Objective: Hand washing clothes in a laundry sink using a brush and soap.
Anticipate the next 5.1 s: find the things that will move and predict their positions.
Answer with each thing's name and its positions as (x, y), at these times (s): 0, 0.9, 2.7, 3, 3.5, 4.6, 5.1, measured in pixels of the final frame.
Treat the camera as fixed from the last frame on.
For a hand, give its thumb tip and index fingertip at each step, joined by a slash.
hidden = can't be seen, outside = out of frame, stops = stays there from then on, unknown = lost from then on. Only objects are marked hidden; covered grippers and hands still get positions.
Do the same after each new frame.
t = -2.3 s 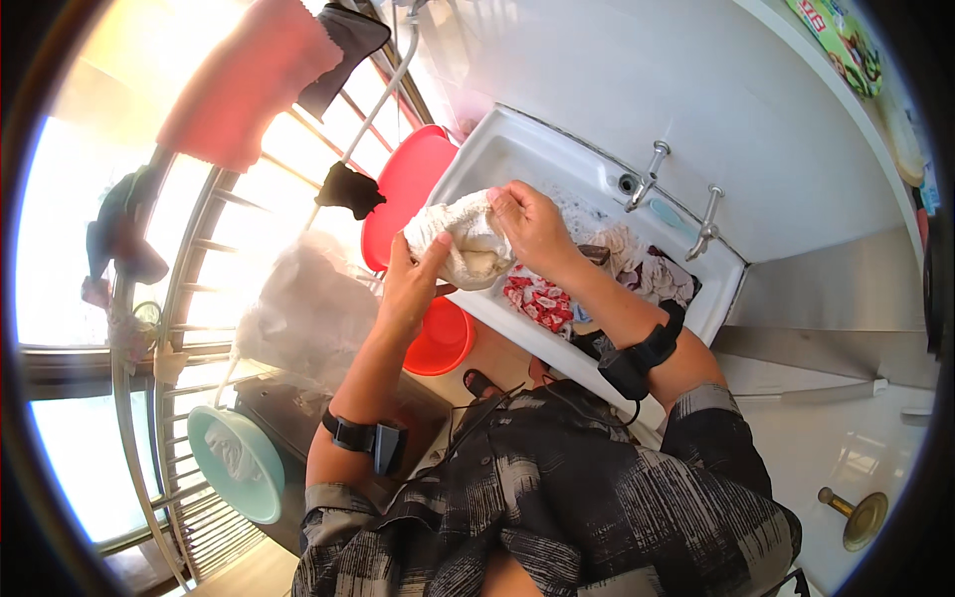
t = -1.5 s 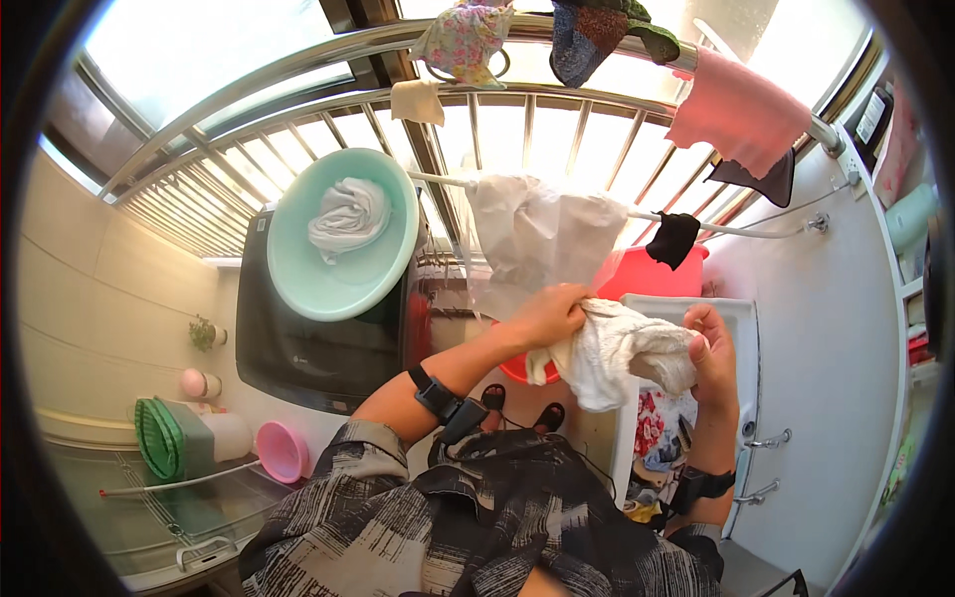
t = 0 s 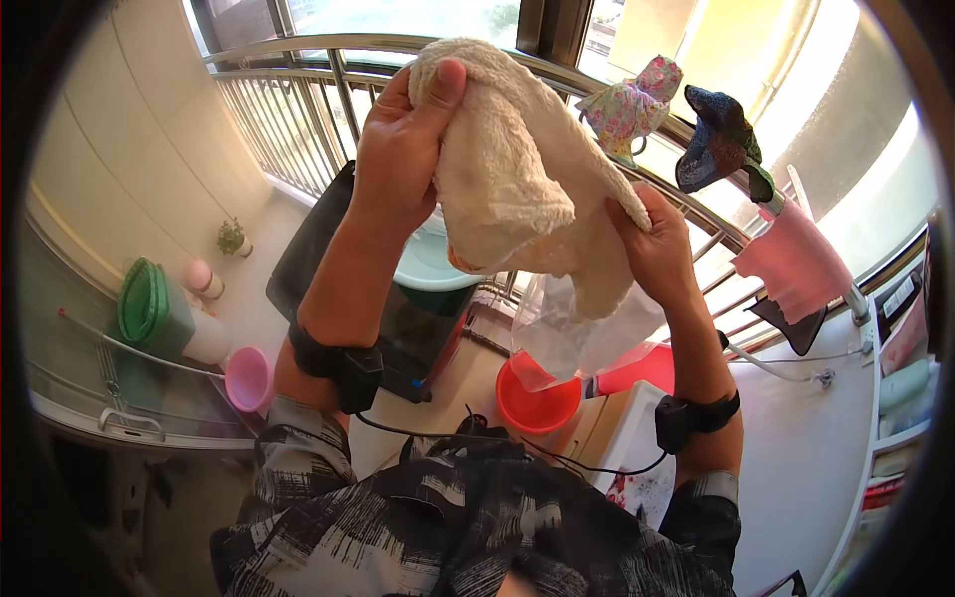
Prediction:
cream white towel: (515, 172) (438, 241) stops
yellow and grey cloth: hidden hidden (562, 582) (557, 580) (542, 580) outside (678, 487)
left hand: (450, 70)/(476, 70) (525, 283)/(531, 272) (611, 454)/(612, 453) stops
right hand: (606, 209)/(605, 201) (623, 372)/(622, 367) (533, 568)/(544, 572) (562, 583)/(568, 590) (544, 587)/(549, 589) outside (684, 499)/(680, 490)

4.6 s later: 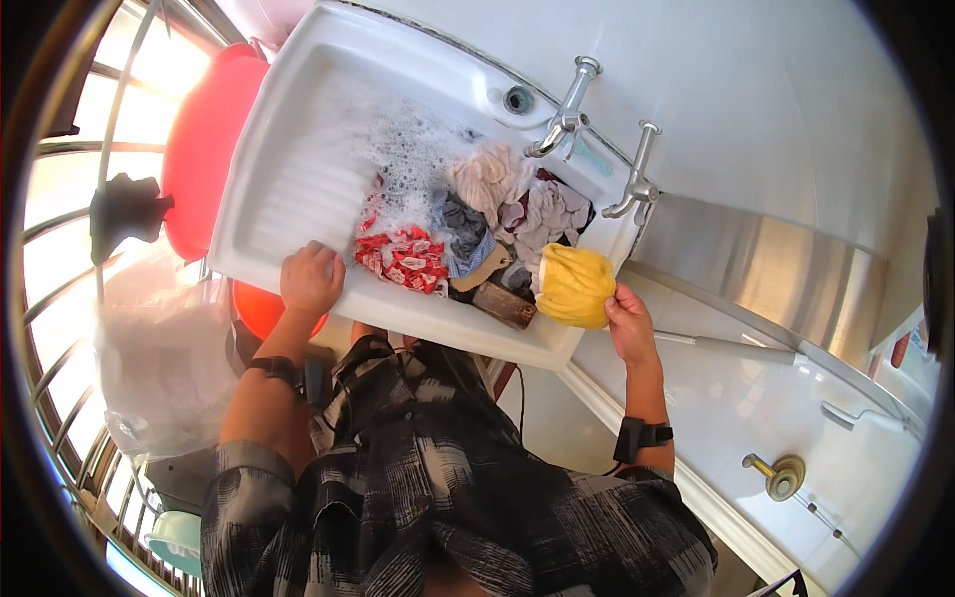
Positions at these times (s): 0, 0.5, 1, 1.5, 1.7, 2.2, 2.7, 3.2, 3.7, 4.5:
yellow and grey cloth: (575, 285) (377, 189) (357, 165) (385, 160) (392, 155) (374, 151) (373, 179) (352, 159) (363, 163) (385, 168)
left hand: (336, 256)/(332, 261) (337, 258)/(332, 264) (347, 263)/(341, 271) (346, 265)/(339, 273) (353, 252)/(347, 252) (390, 197)/(383, 172) (306, 202)/(305, 206) (328, 198)/(333, 192) (332, 222)/(324, 207) (345, 203)/(360, 143)
right hand: (603, 295)/(591, 281) (408, 171)/(391, 164) (386, 186)/(391, 162) (417, 185)/(410, 166) (426, 172)/(412, 140) (375, 144)/(385, 129) (424, 167)/(436, 163) (357, 181)/(350, 149) (363, 184)/(380, 160) (410, 148)/(354, 134)

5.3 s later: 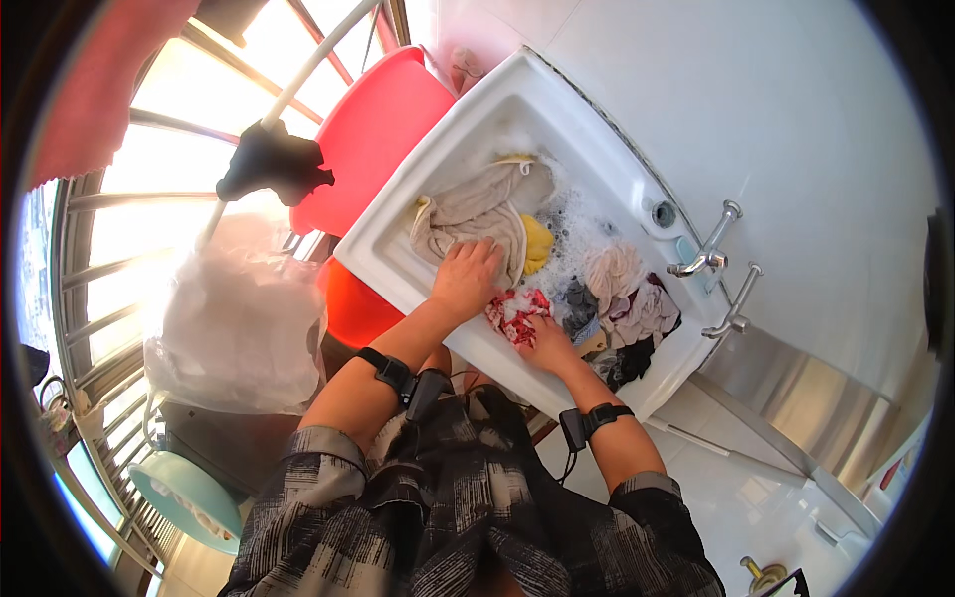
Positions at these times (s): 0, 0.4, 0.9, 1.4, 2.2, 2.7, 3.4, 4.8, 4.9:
yellow and grey cloth: (480, 216) (477, 234) (478, 239) (485, 239) (476, 231) (463, 242) stops
brown wooden scrub brush: hidden hidden hidden hidden (576, 378) (573, 376) (556, 252) (514, 213) (528, 203)
left hand: (482, 269)/(487, 241) (440, 271)/(452, 267) (462, 212)/(450, 192) (453, 186)/(446, 176) (478, 264)/(477, 248) (454, 281)/(457, 251) (449, 295)/(456, 262) (447, 300)/(460, 275) (448, 300)/(461, 275)
right hand: (523, 341)/(530, 315) (535, 337)/(538, 319) (522, 302)/(524, 291) (515, 264)/(521, 262) (574, 386)/(587, 360) (559, 384)/(580, 362) (577, 245)/(580, 235) (502, 233)/(527, 199) (515, 220)/(542, 191)

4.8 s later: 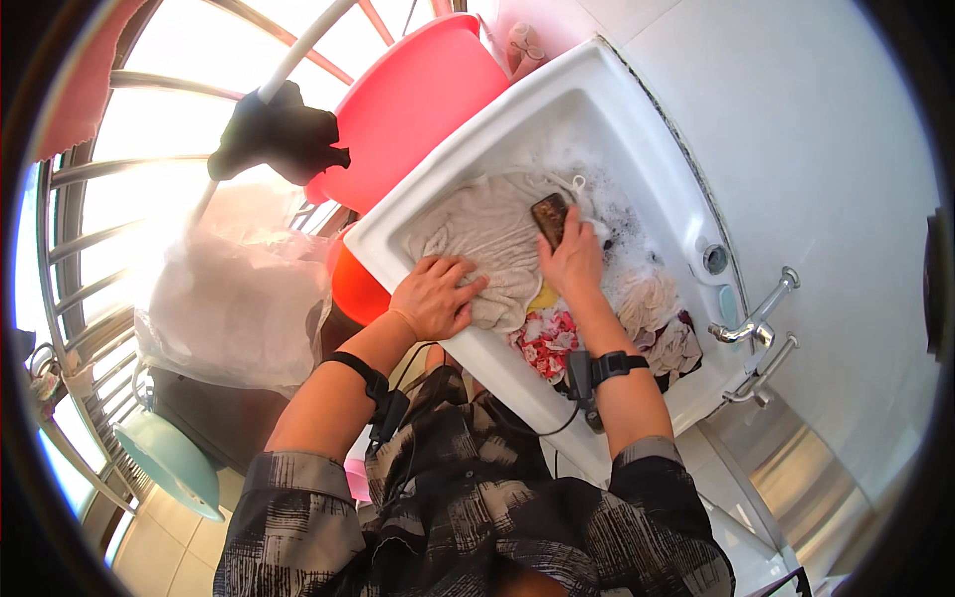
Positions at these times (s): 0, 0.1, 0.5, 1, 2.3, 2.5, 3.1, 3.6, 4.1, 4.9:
yellow and grey cloth: (489, 242) (493, 241) (508, 224) (501, 218) (479, 234) (477, 232) (488, 221) (502, 215) (507, 234) (488, 234)
brown wooden scrub brush: (554, 221) (571, 211) (483, 246) (480, 217) (496, 186) (506, 202) (505, 248) (489, 249) (574, 178) (529, 227)
right hand: (537, 240)/(570, 207) (553, 228)/(588, 201) (478, 268)/(505, 221) (476, 240)/(501, 196) (491, 203)/(527, 168) (494, 220)/(531, 182) (504, 260)/(533, 221) (501, 243)/(529, 204) (555, 177)/(590, 158) (517, 243)/(543, 202)

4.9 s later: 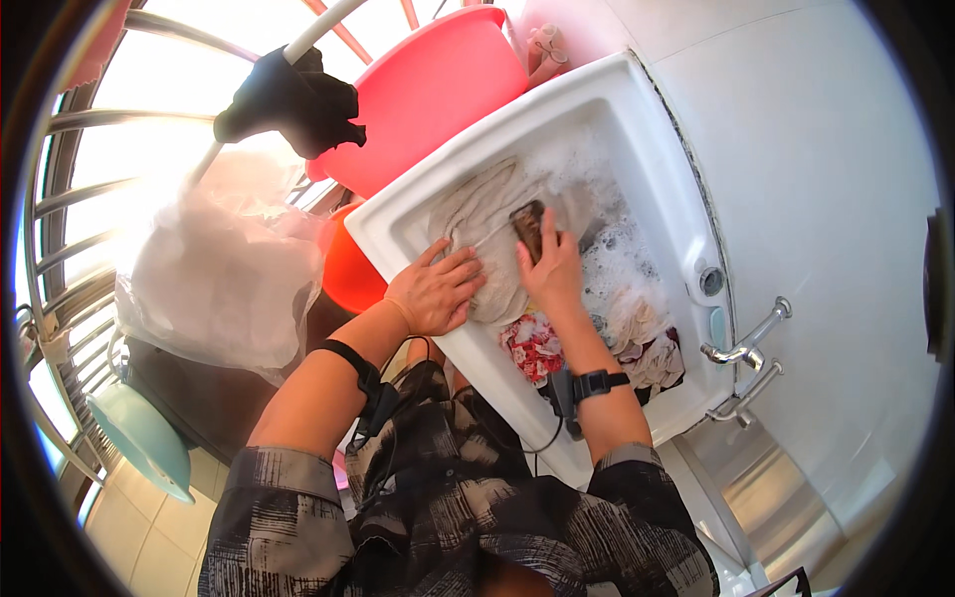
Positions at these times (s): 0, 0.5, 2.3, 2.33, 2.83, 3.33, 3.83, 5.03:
yellow and grey cloth: (489, 231) (499, 234) (509, 231) (507, 232) (507, 235) (531, 255) (509, 234) (495, 249)
brown wooden scrub brush: (531, 228) (579, 190) (568, 174) (570, 179) (577, 202) (577, 202) (577, 202) (546, 181)
left hand: (462, 306)/(479, 279) (452, 304)/(475, 275) (455, 305)/(465, 292) (454, 304)/(464, 292) (471, 252)/(450, 226) (538, 257)/(542, 251) (483, 241)/(464, 223) (447, 243)/(438, 245)
right hand: (516, 244)/(547, 205) (550, 198)/(588, 183) (556, 187)/(583, 164) (562, 188)/(589, 168) (524, 272)/(528, 274) (570, 278)/(546, 251) (518, 289)/(544, 279) (539, 209)/(541, 167)

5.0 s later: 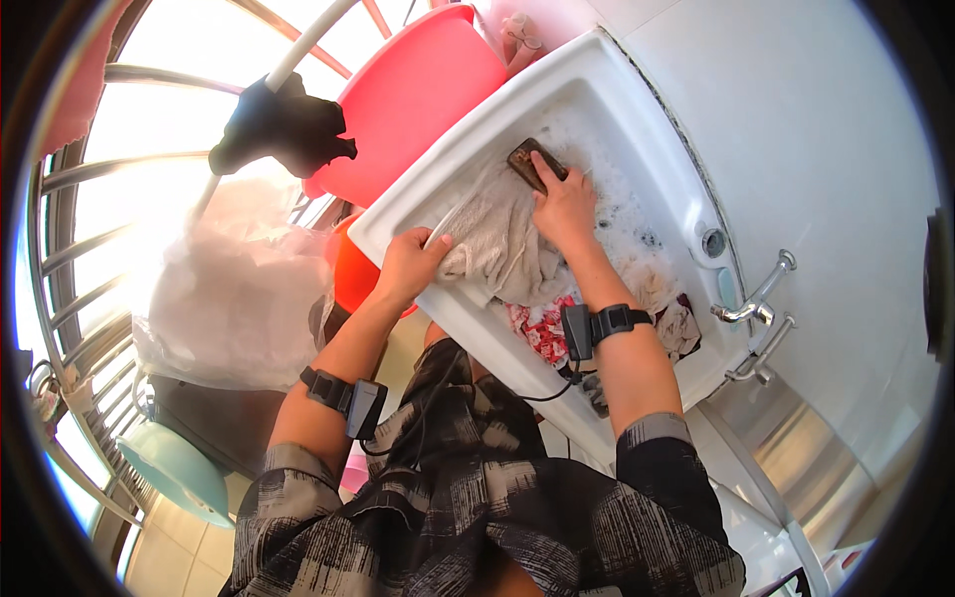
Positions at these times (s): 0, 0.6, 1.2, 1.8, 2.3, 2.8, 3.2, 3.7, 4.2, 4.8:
yellow and grey cloth: (495, 239) (510, 222) (483, 223) (487, 222) (474, 222) (481, 227) (471, 220) (470, 228) (471, 223) (494, 223)
brown wooden scrub brush: (536, 166) (555, 155) (556, 174) (557, 167) (511, 220) (531, 179) (493, 228) (501, 178) (489, 211) (561, 186)
left hand: (447, 240)/(440, 242) (479, 229)/(475, 237) (444, 197)/(446, 190) (485, 293)/(481, 272) (465, 301)/(465, 290) (472, 299)/(464, 290) (468, 303)/(471, 287) (470, 301)/(479, 283) (468, 306)/(475, 291) (468, 301)/(483, 278)
right hand: (533, 194)/(528, 152) (553, 180)/(560, 144) (543, 267)/(543, 240) (555, 194)/(575, 161) (504, 248)/(518, 201) (525, 201)/(537, 159) (494, 253)/(494, 209) (499, 203)/(504, 163) (487, 238)/(491, 192) (546, 201)/(561, 163)

